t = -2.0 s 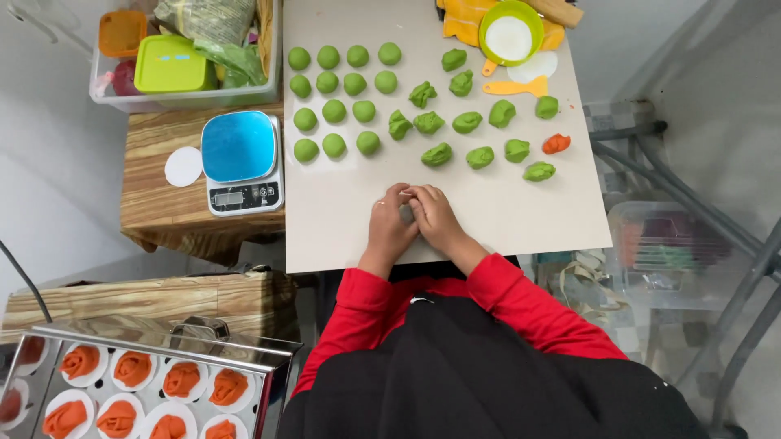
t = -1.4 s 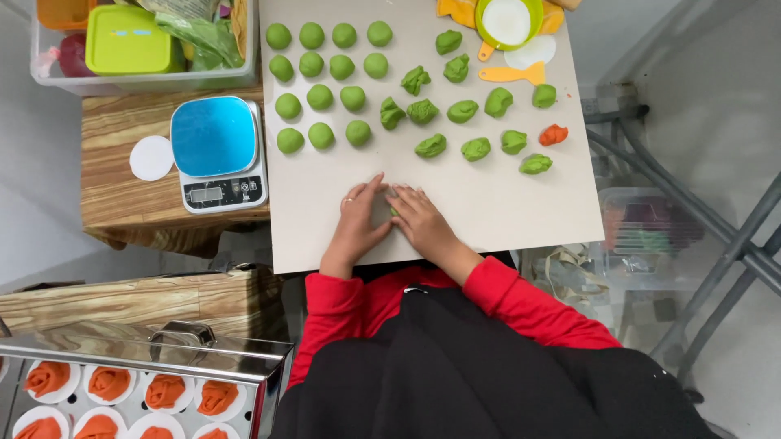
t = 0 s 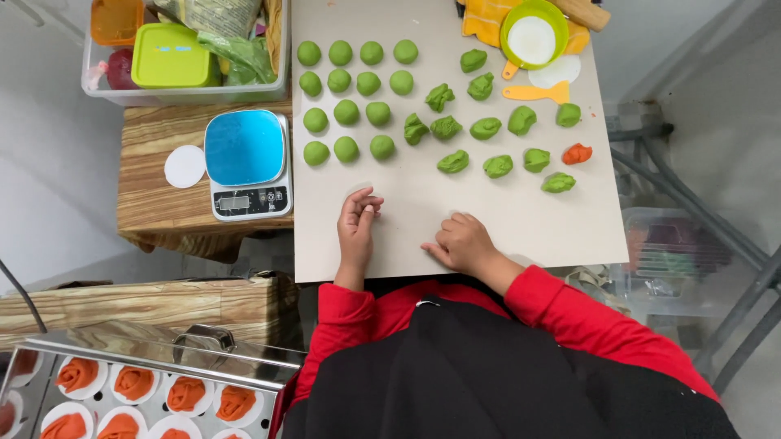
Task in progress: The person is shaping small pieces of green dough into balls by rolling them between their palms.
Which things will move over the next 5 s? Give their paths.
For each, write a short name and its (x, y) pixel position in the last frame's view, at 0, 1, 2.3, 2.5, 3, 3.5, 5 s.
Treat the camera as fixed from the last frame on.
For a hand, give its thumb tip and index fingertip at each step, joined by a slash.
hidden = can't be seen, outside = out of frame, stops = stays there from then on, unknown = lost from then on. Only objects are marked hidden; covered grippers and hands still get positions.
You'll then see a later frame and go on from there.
green dough piece: hidden hidden (465, 182) (465, 107) (435, 42) (441, 46) (441, 46)
green dough piece: (415, 128) (415, 128) (415, 128) (415, 128) (415, 128) (411, 131) (440, 202)
left hand: (368, 208)/(370, 189) (376, 214)/(382, 198) (376, 213)/(383, 197) (378, 210)/(385, 195) (376, 207)/(383, 192) (379, 212)/(387, 199) (438, 205)/(438, 200)
right hand: (423, 244)/(450, 248) (440, 240)/(463, 235) (458, 183)/(460, 165) (447, 121)/(459, 95) (433, 59)/(430, 29) (407, 140)/(403, 117) (445, 211)/(453, 221)

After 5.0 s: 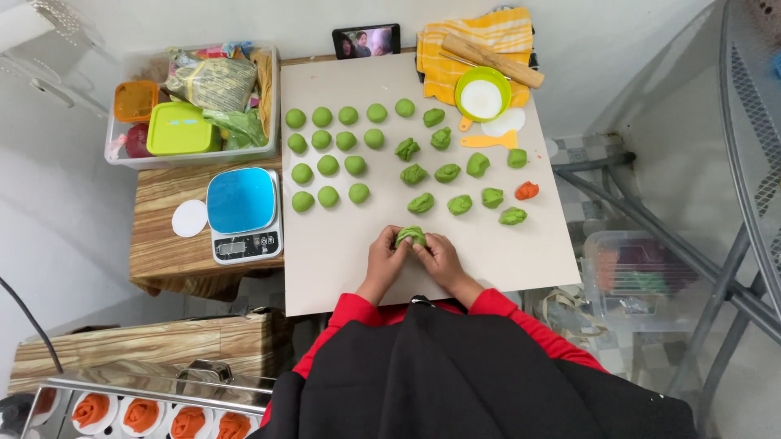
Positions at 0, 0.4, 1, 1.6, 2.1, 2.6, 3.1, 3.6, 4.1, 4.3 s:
green dough piece: (410, 237) (408, 254) (415, 257) (414, 245) (409, 250) (404, 239) (405, 239) (406, 240) (408, 245) (402, 245)
left hand: (407, 239)/(408, 235) (395, 227)/(399, 251) (404, 241)/(423, 247) (404, 227)/(413, 231) (398, 235)/(415, 250) (403, 232)/(399, 223) (401, 238)/(403, 252) (402, 233)/(395, 231) (400, 227)/(412, 239) (387, 226)/(403, 247)
right hand: (414, 245)/(422, 253) (405, 258)/(417, 252) (417, 262)/(418, 262) (416, 254)/(418, 255) (411, 258)/(424, 264) (413, 250)/(417, 257) (410, 254)/(416, 260) (413, 247)/(415, 246) (407, 253)/(419, 252) (403, 254)/(418, 258)

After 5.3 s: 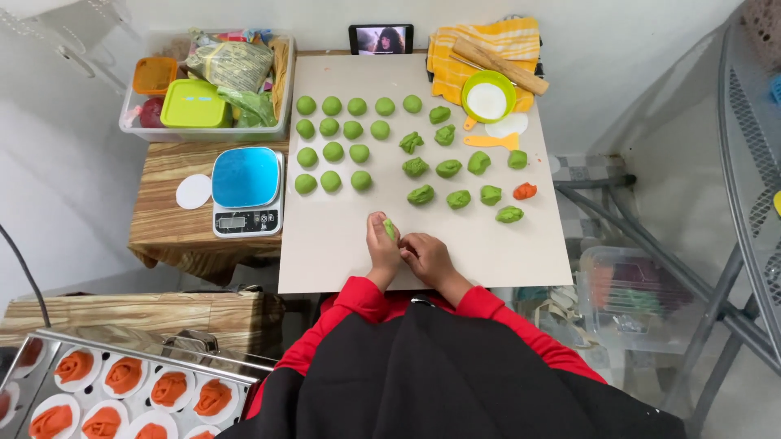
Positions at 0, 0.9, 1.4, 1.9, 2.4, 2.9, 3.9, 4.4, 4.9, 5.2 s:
green dough piece: (390, 229) (408, 246) (396, 236) (459, 261) hidden hidden hidden (530, 260) hidden hidden
left hand: (370, 217)/(390, 224) (408, 226)/(408, 236) (376, 224)/(401, 230) (384, 216)/(390, 210) (380, 216)/(384, 213) (379, 218)/(384, 217) stops
right hand: (398, 253)/(404, 249) (398, 256)/(413, 247) (399, 256)/(403, 231) (442, 257)/(449, 259) (433, 238)/(453, 250) (469, 232)/(482, 247) (534, 209)/(537, 220) (581, 240)/(576, 233) (537, 241)/(547, 255) (529, 249)/(541, 253)

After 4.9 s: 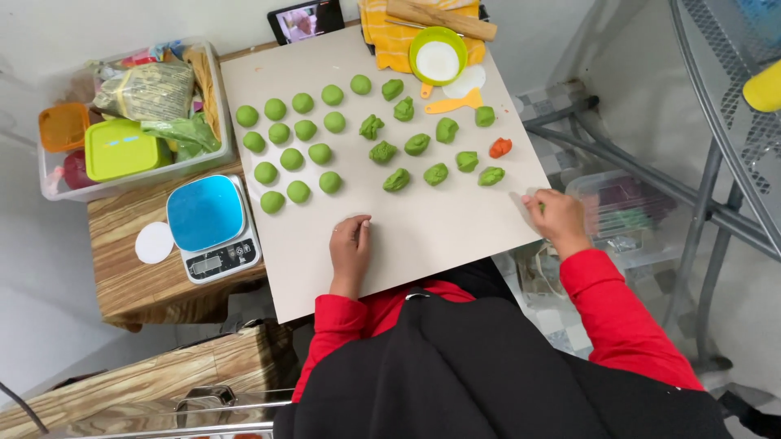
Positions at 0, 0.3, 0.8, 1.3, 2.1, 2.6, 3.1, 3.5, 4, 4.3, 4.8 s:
green dough piece: hidden hidden hidden (539, 178) (530, 189) (525, 195) (527, 187) (529, 181) (531, 173) (532, 193) hidden
right hand: (527, 199)/(539, 210) (520, 208)/(533, 209) (528, 145)/(540, 140) (531, 172)/(537, 172) (516, 163)/(534, 151) (512, 198)/(520, 190) (523, 205)/(532, 212) (526, 150)/(534, 149) (523, 178)/(527, 164) (521, 187)/(528, 186) (510, 197)/(531, 216)

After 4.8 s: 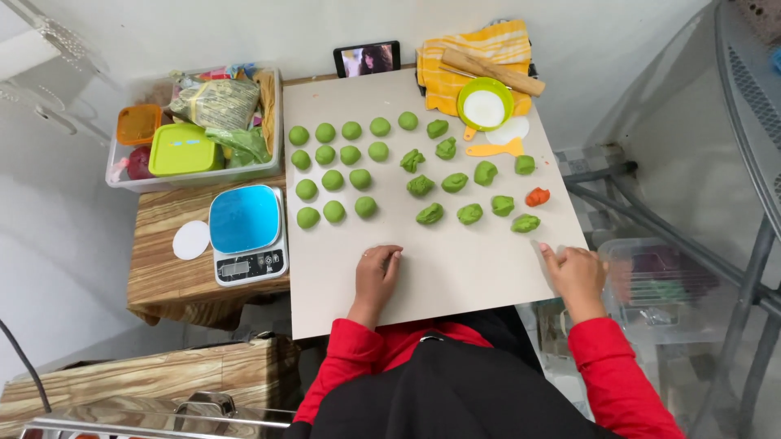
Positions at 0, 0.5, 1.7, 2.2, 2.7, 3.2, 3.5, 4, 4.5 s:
green dough piece: hidden hidden hidden hidden hidden (563, 244) (558, 246) (408, 259) (409, 267)
left hand: (396, 251)/(400, 250) (396, 254)/(400, 251) (397, 253)/(401, 251) (398, 256)/(403, 254) (400, 256)/(404, 254) (399, 255)/(404, 254) (399, 255)/(403, 253) (420, 274)/(403, 246) (410, 273)/(404, 261)
right hand: (542, 247)/(562, 270) (560, 194)/(576, 189) (570, 219)/(600, 197) (563, 226)/(568, 214) (552, 257)/(556, 236) (594, 223)/(589, 205) (553, 255)/(561, 236) (412, 253)/(411, 252) (415, 263)/(413, 249)

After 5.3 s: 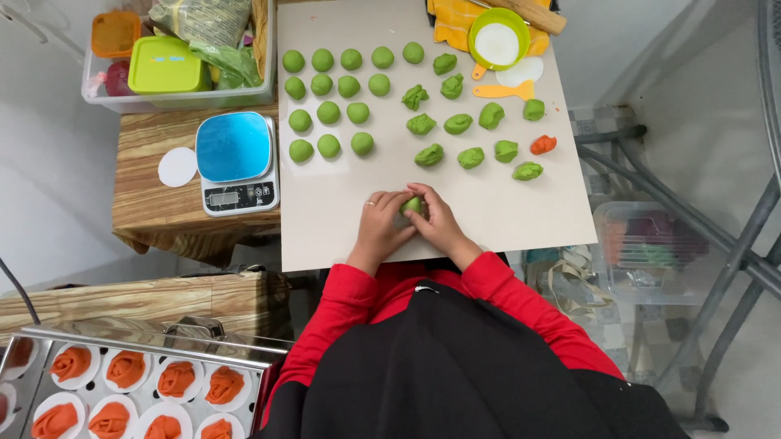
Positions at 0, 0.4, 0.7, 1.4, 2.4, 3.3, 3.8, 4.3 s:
green dough piece: (412, 206) (414, 209) (415, 212) (418, 217) (384, 113) stops
green dough piece: (430, 155) (430, 155) (430, 155) (430, 155) hidden (400, 197) stops
left hand: (416, 221)/(412, 197) (385, 198)/(377, 178) (365, 193)/(361, 179) (365, 193)/(369, 183) (371, 186)/(379, 178) (407, 206)/(397, 186) (392, 200)/(396, 194) (410, 210)/(401, 189)
right hand: (405, 213)/(409, 186) (421, 199)/(435, 204) (386, 216)/(397, 214) (418, 228)/(408, 209) (407, 167)/(412, 152) (410, 196)/(397, 178) (398, 204)/(391, 187) (413, 201)/(395, 179)

